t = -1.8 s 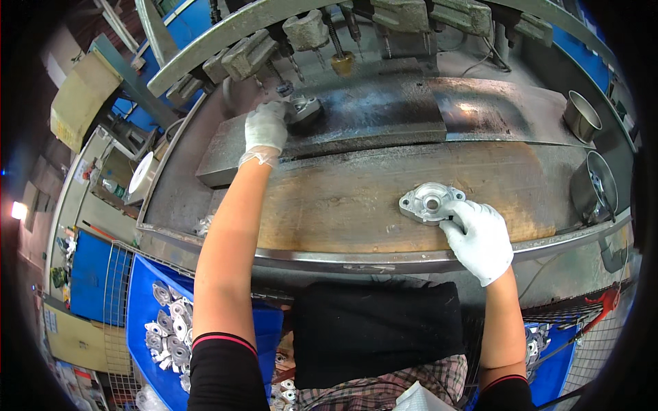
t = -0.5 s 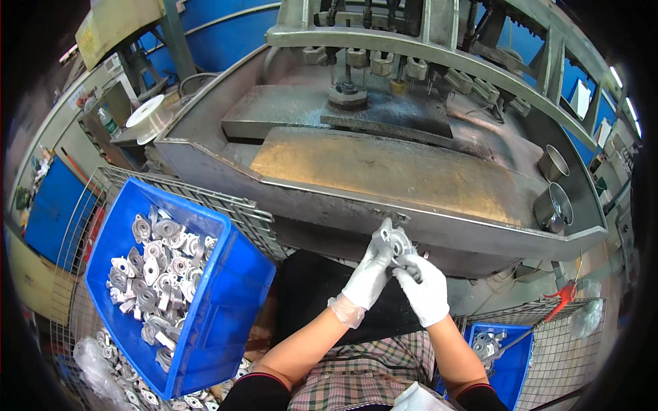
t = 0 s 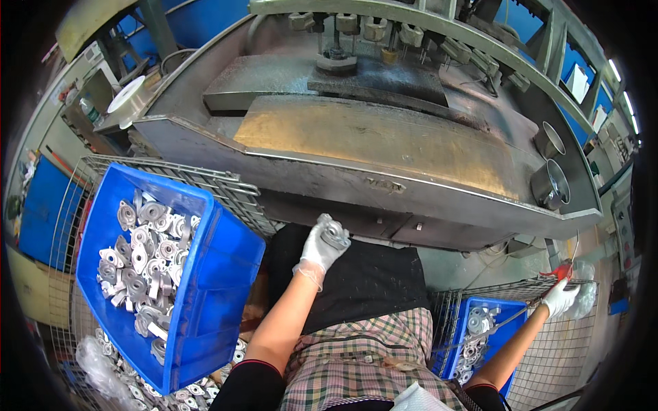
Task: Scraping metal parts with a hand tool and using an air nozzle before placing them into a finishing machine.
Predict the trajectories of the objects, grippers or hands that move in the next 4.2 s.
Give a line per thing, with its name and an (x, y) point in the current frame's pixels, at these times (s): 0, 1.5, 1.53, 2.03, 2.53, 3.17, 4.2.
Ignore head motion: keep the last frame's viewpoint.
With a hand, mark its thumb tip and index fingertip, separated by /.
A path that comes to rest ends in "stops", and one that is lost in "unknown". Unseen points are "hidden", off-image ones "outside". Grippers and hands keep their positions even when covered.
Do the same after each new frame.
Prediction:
red air blow gun: (562, 273) (379, 252) (377, 252) (380, 252) (368, 236) stops
left hand: (324, 219)/(326, 221) (317, 217)/(328, 216) (316, 217)/(327, 216) (316, 218)/(329, 214) (341, 240)/(343, 226) (321, 224)/(331, 215) (343, 242)/(342, 227)
right hand: (569, 278)/(578, 284) (379, 268)/(387, 268) (378, 268)/(386, 268) (380, 267)/(389, 268) (369, 250)/(377, 251) (366, 248)/(375, 249) (364, 248)/(374, 246)

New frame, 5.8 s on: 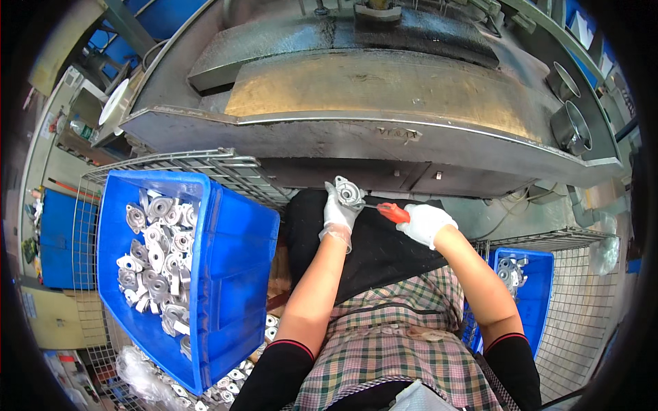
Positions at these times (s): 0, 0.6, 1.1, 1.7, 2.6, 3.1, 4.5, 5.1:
cast metal flange part: (349, 192) (358, 192) (346, 193) (352, 193) (366, 84) (371, 85) (379, 88) (382, 88)
red air blow gun: (394, 213) (406, 211) (397, 209) (390, 194) (591, 234) (592, 239) stops
small dark brush: hidden hidden hidden hidden (575, 137) (583, 145) (475, 8) (454, 30)
left hand: (326, 184)/(340, 174) (340, 180)/(359, 176) (336, 189)/(347, 178) (333, 181)/(351, 176) (379, 92)/(373, 70) (382, 90)/(374, 71) (386, 92)/(380, 73) (388, 92)/(382, 73)
right hand: (400, 227)/(409, 221) (411, 226)/(419, 220) (401, 225)/(411, 218) (393, 210)/(403, 204) (590, 231)/(600, 235) (599, 141)/(599, 140) (491, 6)/(486, 3) (455, 18)/(457, 15)

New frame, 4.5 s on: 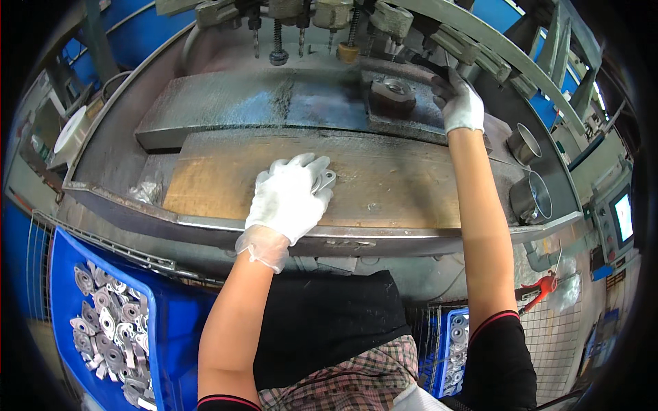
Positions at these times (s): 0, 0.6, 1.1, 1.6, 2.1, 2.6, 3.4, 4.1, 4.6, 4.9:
cast metal flange part: (317, 183) (321, 181) (329, 178) (322, 180) (326, 180) (306, 165) (339, 175) (335, 169) (317, 284) (299, 281)
red air blow gun: (544, 286) (544, 286) (544, 286) (544, 286) (544, 286) (544, 286) (544, 286) (539, 278) (528, 264) (382, 311)
small dark brush: (432, 68) (406, 93) (383, 91) (339, 111) (366, 100) (539, 194) (531, 198) (526, 193) hidden hidden
left hand: (325, 189)/(319, 162) (327, 188)/(321, 161) (333, 187)/(328, 162) (325, 188)/(319, 165) (336, 190)/(328, 164) (320, 178)/(309, 145) (350, 189)/(346, 160) (360, 183)/(345, 153) (287, 267)/(324, 269) (273, 269)/(301, 269)
right hand: (455, 71)/(448, 66) (411, 86)/(413, 82) (387, 80)/(384, 79) (329, 86)/(332, 93) (368, 91)/(373, 85) (561, 201)/(560, 195) (547, 216)/(550, 209) (537, 283)/(537, 280) (528, 276)/(521, 268) (385, 327)/(385, 308)

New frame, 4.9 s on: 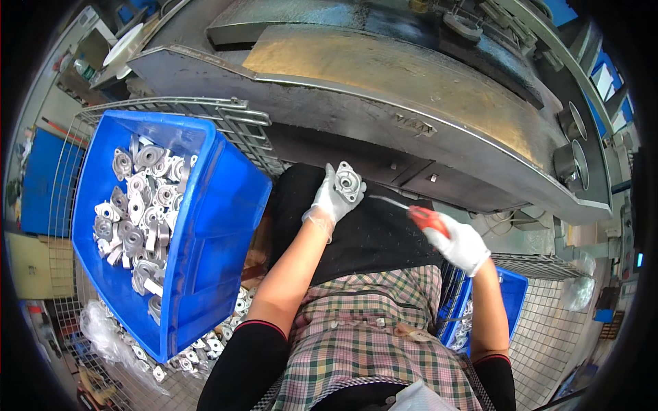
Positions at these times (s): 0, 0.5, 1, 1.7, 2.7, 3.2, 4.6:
cast metal flange part: (347, 182) (346, 181) (350, 181) (341, 181) (350, 184) (348, 183) (399, 193)
red air blow gun: (427, 219) (390, 207) (386, 203) (386, 200) (378, 176) (381, 176) (582, 261)
left hand: (325, 165)/(353, 169) (339, 178)/(345, 166) (327, 164)/(352, 163) (316, 170)/(336, 165) (331, 167)/(353, 166) (329, 166)/(350, 166) (379, 165)/(409, 179)
right hand: (428, 232)/(430, 216) (394, 217)/(403, 209) (390, 215)/(401, 209) (390, 212)/(401, 206) (382, 186)/(393, 183) (385, 186)/(396, 182) (575, 255)/(580, 258)

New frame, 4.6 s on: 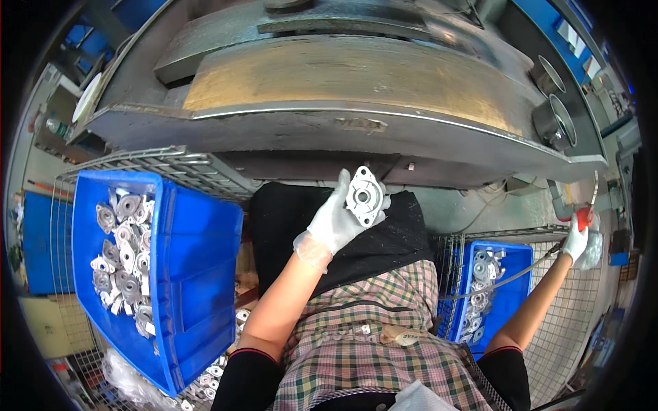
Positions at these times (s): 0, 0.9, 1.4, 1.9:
red air blow gun: (584, 218) (568, 224) hidden hidden
left hand: (337, 172)/(372, 179) (337, 221)/(337, 197) (148, 257)/(148, 230) (151, 246)/(150, 236)
right hand: (575, 214)/(581, 215) (498, 253)/(502, 250) (475, 129)/(467, 122) (360, 43)/(357, 36)

